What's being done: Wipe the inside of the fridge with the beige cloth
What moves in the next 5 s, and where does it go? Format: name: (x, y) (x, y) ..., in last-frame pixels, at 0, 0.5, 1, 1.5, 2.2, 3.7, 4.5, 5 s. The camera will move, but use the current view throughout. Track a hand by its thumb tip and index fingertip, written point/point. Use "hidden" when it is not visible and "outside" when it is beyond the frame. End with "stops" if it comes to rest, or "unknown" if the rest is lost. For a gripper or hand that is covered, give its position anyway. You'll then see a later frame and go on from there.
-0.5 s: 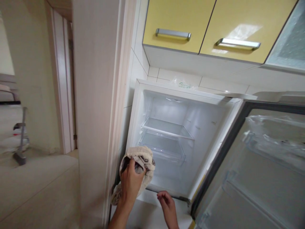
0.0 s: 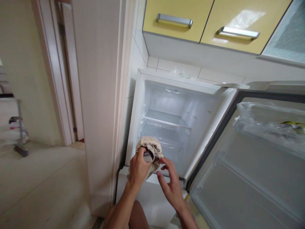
beige patterned cloth: (150, 151) (160, 139) (169, 132) (181, 127) (161, 133) (147, 98) (152, 94) (168, 96)
left hand: (149, 157)/(147, 152) (162, 148)/(160, 141) (177, 147)/(178, 139) (163, 156)/(161, 152) (159, 142)/(159, 135) (139, 108)/(134, 106) (138, 109)/(132, 108) (138, 110)/(131, 109)
right hand: (160, 173)/(161, 160) (161, 161)/(169, 140) (169, 141)/(180, 126) (184, 125)/(196, 123) (160, 145)/(169, 124) (145, 105)/(152, 93) (154, 98)/(152, 90) (171, 99)/(169, 94)

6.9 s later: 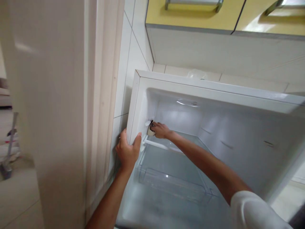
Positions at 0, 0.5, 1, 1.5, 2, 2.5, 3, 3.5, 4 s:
beige patterned cloth: (151, 128) (160, 137) (198, 137) (183, 129) (153, 127) (166, 142) (223, 126) (202, 119) (172, 112)
right hand: (156, 132)/(152, 131) (166, 143)/(159, 138) (198, 137)/(199, 136) (183, 132)/(182, 130) (158, 130)/(154, 127) (173, 146)/(166, 141) (224, 128)/(220, 123) (202, 116)/(200, 113) (175, 109)/(180, 105)

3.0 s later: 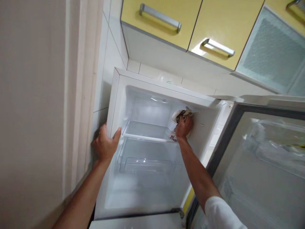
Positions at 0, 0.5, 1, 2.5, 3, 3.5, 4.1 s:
beige patterned cloth: (181, 118) (170, 114) (147, 108) (137, 107) (155, 110) (169, 112) (166, 114)
right hand: (181, 120)/(180, 116) (170, 112)/(168, 110) (150, 106)/(154, 103) (141, 101)/(144, 99) unknown

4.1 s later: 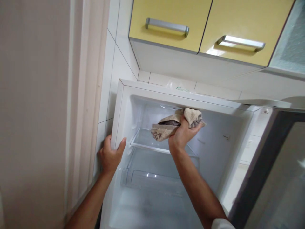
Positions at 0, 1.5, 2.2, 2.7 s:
beige patterned cloth: (175, 123) (187, 226) hidden hidden
left hand: (124, 138)/(114, 136) (126, 139)/(115, 134) outside unknown
right hand: (184, 117)/(196, 117) (196, 202)/(196, 183) outside unknown

